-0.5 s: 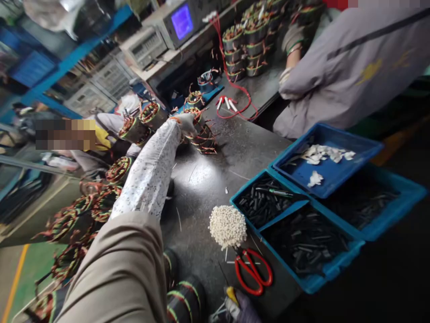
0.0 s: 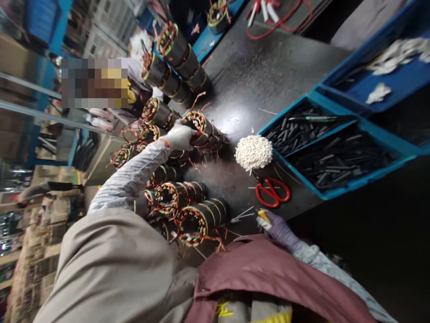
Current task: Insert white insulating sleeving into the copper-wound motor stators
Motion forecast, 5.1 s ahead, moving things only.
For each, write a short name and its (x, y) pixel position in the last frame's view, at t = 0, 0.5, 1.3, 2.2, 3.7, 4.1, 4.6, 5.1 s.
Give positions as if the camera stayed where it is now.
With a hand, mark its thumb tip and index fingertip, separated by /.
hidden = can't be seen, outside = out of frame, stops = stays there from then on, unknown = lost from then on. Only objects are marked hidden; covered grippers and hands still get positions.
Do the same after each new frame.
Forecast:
yellow-handled awl: (261, 214) (267, 220) (249, 198) (258, 204) hidden (250, 201) (241, 199) (244, 194)
stack of copper-wound stators: (203, 133) (206, 182) (212, 181) (212, 179) (207, 180) stops
left hand: (191, 149)/(195, 139) (190, 182)/(196, 189) (213, 202)/(210, 190) (211, 200)/(207, 187) (202, 200)/(198, 191) stops
right hand: (256, 217)/(258, 215) (269, 224)/(263, 212) (249, 203)/(246, 191) (253, 207)/(251, 199) (225, 193)/(222, 190) (249, 205)/(249, 202) (241, 202)/(242, 200) (243, 195)/(244, 195)

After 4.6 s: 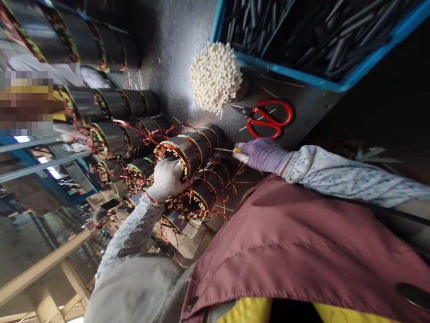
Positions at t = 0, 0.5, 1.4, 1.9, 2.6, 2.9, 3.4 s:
yellow-handled awl: (235, 151) (233, 140) (243, 143) (232, 140) (235, 140) (232, 140) (227, 133)
stack of copper-wound stators: (188, 153) (188, 152) (186, 154) (188, 153) (187, 153) (186, 154) (181, 149)
left hand: (193, 177)/(184, 169) (193, 177)/(186, 169) (189, 177)/(184, 169) (189, 177)/(184, 169) (190, 177)/(184, 169) (190, 177)/(185, 169) (184, 171)/(177, 163)
right hand: (234, 154)/(238, 150) (232, 147)/(238, 144) (242, 145)/(247, 143) (231, 147)/(236, 143) (240, 146)/(246, 142) (238, 147)/(242, 143) (228, 139)/(236, 140)

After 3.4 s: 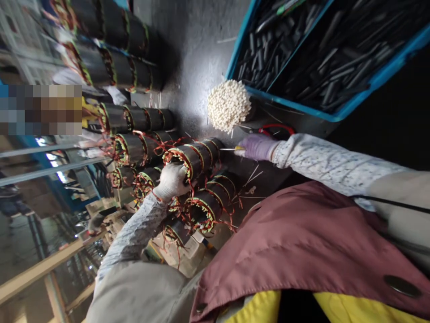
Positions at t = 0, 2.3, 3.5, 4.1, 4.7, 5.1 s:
yellow-handled awl: (237, 149) (236, 139) stops
stack of copper-wound stators: (208, 205) (214, 191) (228, 193) (223, 191) (221, 190) (219, 191)
stack of copper-wound stators: (191, 160) (179, 138) stops
short black sleeve: hidden hidden hidden (266, 149) (225, 186) (234, 182)
left hand: (193, 180)/(187, 173) (221, 217)/(222, 198) (241, 205)/(225, 181) (239, 206)/(228, 187) (239, 205)/(225, 182) (234, 205)/(226, 191)
right hand: (235, 154)/(243, 155) (233, 176)/(236, 169) (309, 76)/(336, 56) (256, 159)/(261, 150) (224, 204)/(227, 189) (232, 181)/(229, 175)

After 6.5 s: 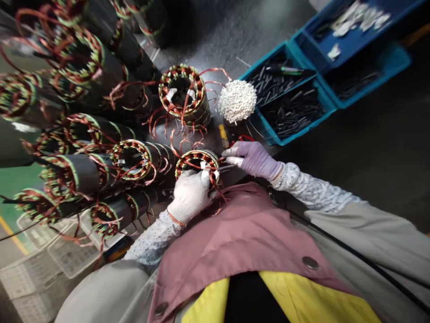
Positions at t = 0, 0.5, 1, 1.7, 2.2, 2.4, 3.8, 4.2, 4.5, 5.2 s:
stack of copper-wound stators: (198, 172) (190, 170) (196, 169) (194, 170) (195, 169) (195, 170) (192, 170) (194, 167) (194, 169) (191, 168)
short black sleeve: hidden hidden hidden (236, 158) (219, 160) (219, 161) hidden hidden hidden hidden
left hand: (215, 187)/(206, 173) (206, 189)/(198, 182) (207, 188)/(197, 179) (211, 189)/(200, 177) (208, 189)/(200, 173) (207, 189)/(200, 174) (198, 189)/(190, 182) (199, 189)/(192, 183) (199, 190)/(193, 183) (198, 191)/(188, 187)
right hand: (223, 157)/(219, 155) (212, 164)/(210, 166) (278, 131)/(279, 128) (238, 157)/(238, 158) (220, 164)/(218, 164) (223, 167)/(218, 164) (270, 131)/(278, 133) (279, 133)/(279, 131) (270, 124)/(280, 128) (248, 145)/(243, 144)

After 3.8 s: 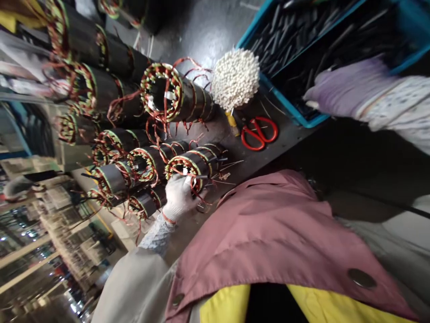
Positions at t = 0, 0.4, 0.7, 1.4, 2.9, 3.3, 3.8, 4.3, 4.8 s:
stack of copper-wound stators: (195, 169) (195, 167) (194, 169) (193, 167) (191, 171) (191, 171) (192, 171) (178, 184) (186, 183)
left hand: (203, 187)/(196, 179) (203, 187)/(196, 181) (203, 188)/(197, 181) (203, 188)/(194, 184) (203, 193)/(195, 194) (202, 192)/(192, 194) (202, 192)/(195, 189) (173, 200)/(165, 185) (193, 175)/(193, 163)
right hand: (301, 106)/(315, 107) (314, 107)/(316, 103) (298, 97)/(318, 99) (257, 136)/(253, 134) (218, 150)/(219, 150) (215, 150)/(218, 146) (214, 152)/(216, 155) (227, 139)/(223, 132) (197, 170)/(191, 165)

